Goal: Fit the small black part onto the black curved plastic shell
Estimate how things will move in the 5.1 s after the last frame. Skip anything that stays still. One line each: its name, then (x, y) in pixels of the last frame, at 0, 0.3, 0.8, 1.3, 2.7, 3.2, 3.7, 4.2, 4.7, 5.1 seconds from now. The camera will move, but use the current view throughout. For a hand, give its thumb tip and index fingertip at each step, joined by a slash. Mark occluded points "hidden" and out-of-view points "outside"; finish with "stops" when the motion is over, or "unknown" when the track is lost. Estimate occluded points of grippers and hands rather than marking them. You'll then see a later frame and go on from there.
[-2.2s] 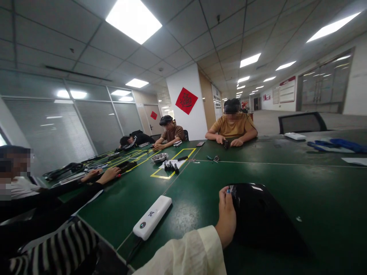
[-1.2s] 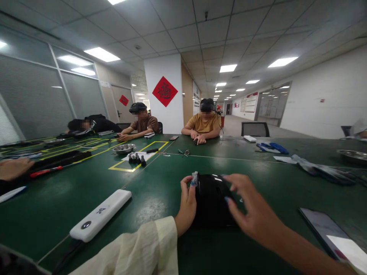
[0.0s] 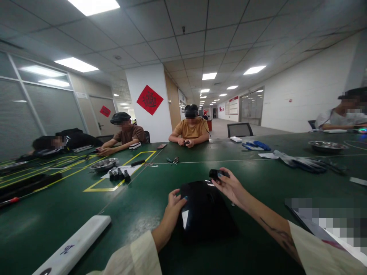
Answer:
black curved plastic shell: (203, 207) (205, 207) (202, 204) (199, 201) (193, 210) (193, 193) (195, 190) (198, 186) (203, 198) (201, 203)
small black hinge part: (217, 176) (219, 174) (217, 182) (211, 184) (211, 191) (214, 185) (214, 183) (218, 186) (217, 193) (217, 197)
right hand: (219, 177)/(222, 171) (216, 178)/(219, 173) (213, 179)/(220, 182) (215, 177)/(213, 168) (209, 185)/(209, 183) (215, 180)/(214, 176) (218, 179)/(215, 176) (222, 180)/(218, 177) (220, 189)/(215, 185) (219, 193)/(214, 188)

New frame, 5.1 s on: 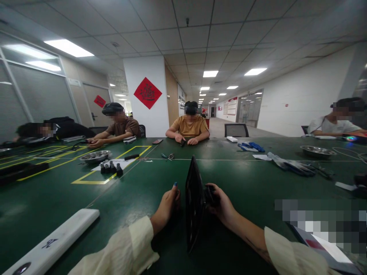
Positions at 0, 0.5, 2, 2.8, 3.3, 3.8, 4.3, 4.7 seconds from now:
left hand: (178, 186)/(176, 201) (185, 189)/(187, 190) (189, 198)/(192, 202) (188, 196)/(186, 210) (189, 195)/(189, 206) (187, 195)/(186, 209) (188, 195)/(188, 204) (187, 196)/(186, 208)

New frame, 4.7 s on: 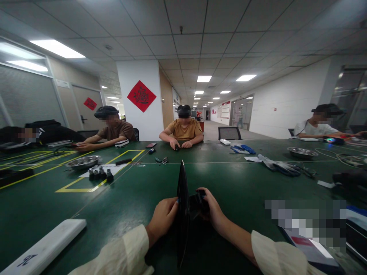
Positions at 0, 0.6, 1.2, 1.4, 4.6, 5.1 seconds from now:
black curved plastic shell: (183, 211) (182, 211) (184, 210) (185, 210) (203, 203) (197, 205)
small black hinge part: (199, 202) (199, 202) (199, 202) (200, 203) hidden (213, 211)
right hand: (203, 197)/(198, 192) (204, 197)/(198, 192) (204, 197)/(199, 192) (204, 197)/(199, 193) (208, 200)/(203, 196) (209, 202)/(205, 197)

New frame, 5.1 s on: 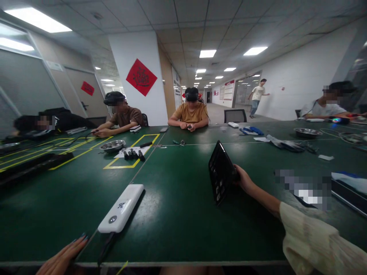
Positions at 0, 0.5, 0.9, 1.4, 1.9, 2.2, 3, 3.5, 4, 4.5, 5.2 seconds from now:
black curved plastic shell: (221, 172) (207, 172) stops
small black hinge part: (236, 175) (221, 172) (218, 170) (214, 169) (217, 170) stops
right hand: (232, 169)/(227, 166) (218, 166)/(214, 163) stops

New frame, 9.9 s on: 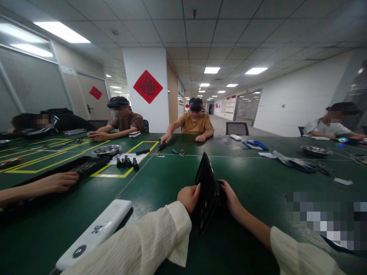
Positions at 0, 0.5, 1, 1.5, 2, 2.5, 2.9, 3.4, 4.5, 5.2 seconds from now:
black curved plastic shell: (206, 192) (206, 193) (205, 195) (204, 195) (206, 197) (191, 198) (185, 206) (186, 209) (228, 175) (274, 177)
small black hinge part: (221, 192) (220, 193) (219, 193) (218, 191) (216, 188) (211, 183) (196, 182) (191, 187) (230, 165) (276, 167)
right hand: (220, 185)/(216, 183) (220, 187)/(216, 183) (219, 187)/(215, 182) (221, 185)/(215, 180) (220, 187)/(222, 171) (204, 186)/(209, 172) (186, 193)/(191, 174) (160, 234)/(163, 201) (212, 178)/(213, 172) (256, 176)/(255, 170)

